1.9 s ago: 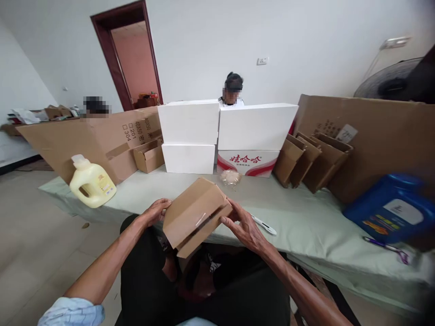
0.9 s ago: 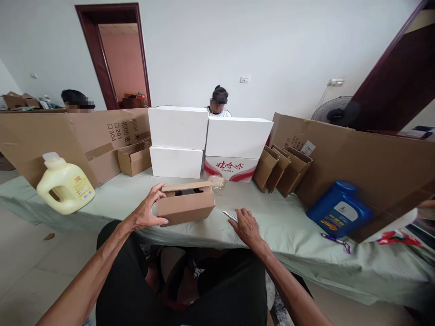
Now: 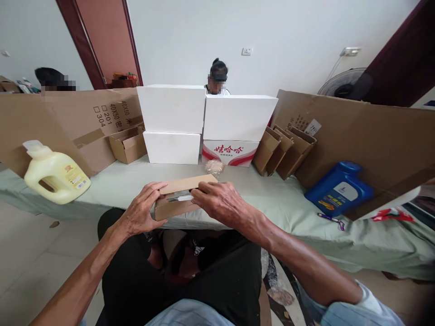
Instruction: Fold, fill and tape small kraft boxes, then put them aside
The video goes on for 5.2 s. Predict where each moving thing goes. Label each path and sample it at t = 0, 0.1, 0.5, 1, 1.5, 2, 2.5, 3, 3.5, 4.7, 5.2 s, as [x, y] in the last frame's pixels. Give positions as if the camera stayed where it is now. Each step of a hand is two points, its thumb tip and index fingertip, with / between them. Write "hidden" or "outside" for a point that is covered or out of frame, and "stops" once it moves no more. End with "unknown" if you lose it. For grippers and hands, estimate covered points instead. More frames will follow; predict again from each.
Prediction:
small kraft cardboard box: [182, 198] [181, 199] [178, 204] [180, 208] [184, 209] [179, 202] [185, 189] [182, 190] [176, 188] [181, 201] [186, 202]
white utility knife: [185, 197] [185, 194] [238, 196] [242, 204] stops
left hand: [167, 216]/[167, 200] [166, 216]/[165, 201] [161, 225]/[160, 202] [165, 231]/[169, 198] [168, 230]/[172, 200] [164, 216]/[162, 192] [178, 191]/[184, 189] [181, 191]/[185, 197] [167, 178]/[166, 183] [217, 162]/[212, 163] unknown
right hand: [196, 195]/[198, 201] [203, 190]/[203, 195] [242, 196]/[240, 197] [188, 205]/[193, 202] [193, 209]/[188, 211] [194, 214]/[188, 205] [187, 202]/[182, 187] [196, 186]/[191, 183] [195, 186]/[195, 183] [192, 221]/[196, 224] [184, 222]/[183, 221]

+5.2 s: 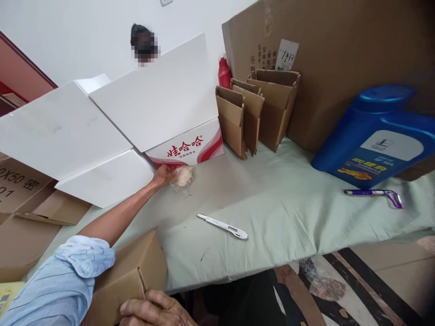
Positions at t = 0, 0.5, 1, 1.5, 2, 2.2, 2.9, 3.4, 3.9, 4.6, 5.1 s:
small kraft cardboard box: [126, 283] [131, 281] [70, 305] [70, 307] [97, 284] [83, 292] outside [78, 313] [90, 300] [88, 313] outside
right hand: outside outside [121, 302]/[123, 313] [109, 314]/[110, 311] [138, 295]/[133, 284] [115, 305]/[113, 286] [87, 310]/[116, 261] [110, 307]/[136, 226] [124, 295]/[137, 244] [146, 287]/[126, 270] [125, 315]/[146, 315]

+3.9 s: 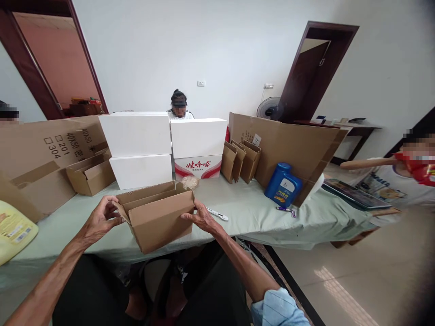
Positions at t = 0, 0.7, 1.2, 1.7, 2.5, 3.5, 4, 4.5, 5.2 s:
small kraft cardboard box: [156, 216] [159, 219] [156, 222] [156, 210] [153, 220] [163, 199] [161, 199] [159, 218] [239, 184]
left hand: [127, 215]/[118, 203] [122, 235]/[127, 214] [110, 236]/[113, 228] [116, 204]/[98, 201] [138, 190]/[127, 184] [171, 233]/[175, 219] [169, 231]/[171, 237] [136, 211]/[122, 199] [140, 217]/[136, 212]
right hand: [179, 215]/[180, 200] [186, 218]/[182, 204] [185, 217]/[197, 216] [190, 199]/[197, 197] [179, 205]/[178, 209] [183, 204]/[176, 206] [180, 206]/[176, 208] [193, 211]/[189, 210] [247, 197]/[243, 201]

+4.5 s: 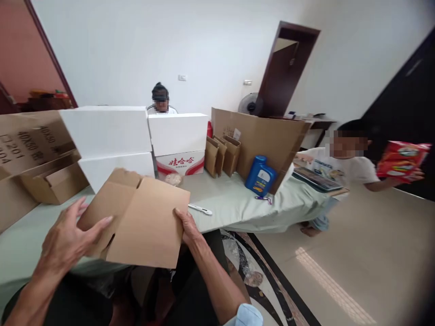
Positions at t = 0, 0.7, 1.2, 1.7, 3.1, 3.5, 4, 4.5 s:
small kraft cardboard box: [139, 219] [221, 177] [222, 167] [214, 158] hidden hidden hidden hidden
small kraft cardboard box: [56, 179] [56, 179] [56, 179] [56, 179] [54, 177] [46, 183] [96, 210] [121, 226]
left hand: [111, 215]/[93, 203] [118, 221]/[114, 215] [112, 228]/[108, 225] [116, 229]/[111, 229] [41, 194]/[28, 185] [29, 203]/[25, 208] [74, 246]/[77, 248] [91, 224]/[88, 229]
right hand: [176, 208]/[173, 208] [228, 190]/[225, 193] [228, 175]/[230, 181] [217, 162]/[217, 163] [213, 182]/[214, 184] [214, 184]/[215, 186] [174, 207]/[174, 192] [164, 226]/[158, 208]

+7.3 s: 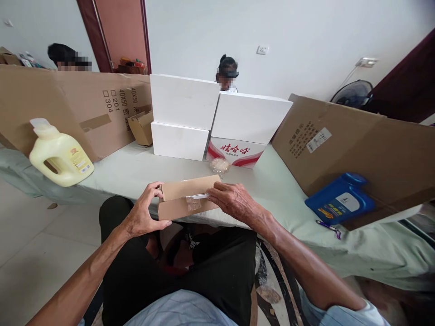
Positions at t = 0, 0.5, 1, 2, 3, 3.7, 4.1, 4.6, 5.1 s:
small kraft cardboard box: [190, 197] [188, 198] [189, 199] [186, 197] [184, 190] [183, 188] [187, 190] [182, 185] [191, 184]
white utility knife: [200, 197] [217, 191] [215, 200] [237, 201] [246, 207] stops
left hand: [167, 218]/[161, 200] [165, 218]/[160, 200] [167, 219]/[164, 197] [164, 218]/[165, 187] [165, 209]/[175, 182] [180, 175]/[183, 173] [180, 183]/[176, 186] [163, 203]/[167, 182] [169, 197]/[166, 176]
right hand: [208, 195]/[211, 199] [224, 189]/[229, 194] [224, 203]/[219, 201] [242, 205]/[242, 206] [190, 190]/[186, 189] [189, 186]/[187, 185] [193, 192]/[200, 186] [191, 189]/[201, 184] [199, 181]/[210, 184]

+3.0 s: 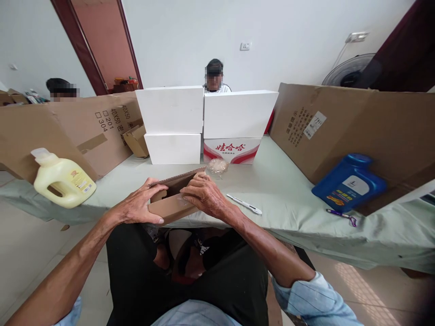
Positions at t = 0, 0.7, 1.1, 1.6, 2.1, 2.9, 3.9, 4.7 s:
small kraft cardboard box: [178, 197] [176, 195] [181, 196] [175, 192] [184, 189] [187, 190] [317, 148] [270, 150]
left hand: [161, 218]/[169, 190] [171, 183]/[175, 180] [172, 190]/[171, 193] [158, 212]/[161, 191] [163, 206]/[159, 185] [160, 195]/[143, 181] [161, 188]/[157, 180] [173, 204]/[172, 204]
right hand: [182, 196]/[179, 195] [182, 192]/[180, 191] [187, 198]/[194, 191] [185, 195]/[195, 188] [192, 186]/[204, 186] [207, 176]/[209, 170] [302, 187]/[297, 197] [271, 163]/[271, 161]

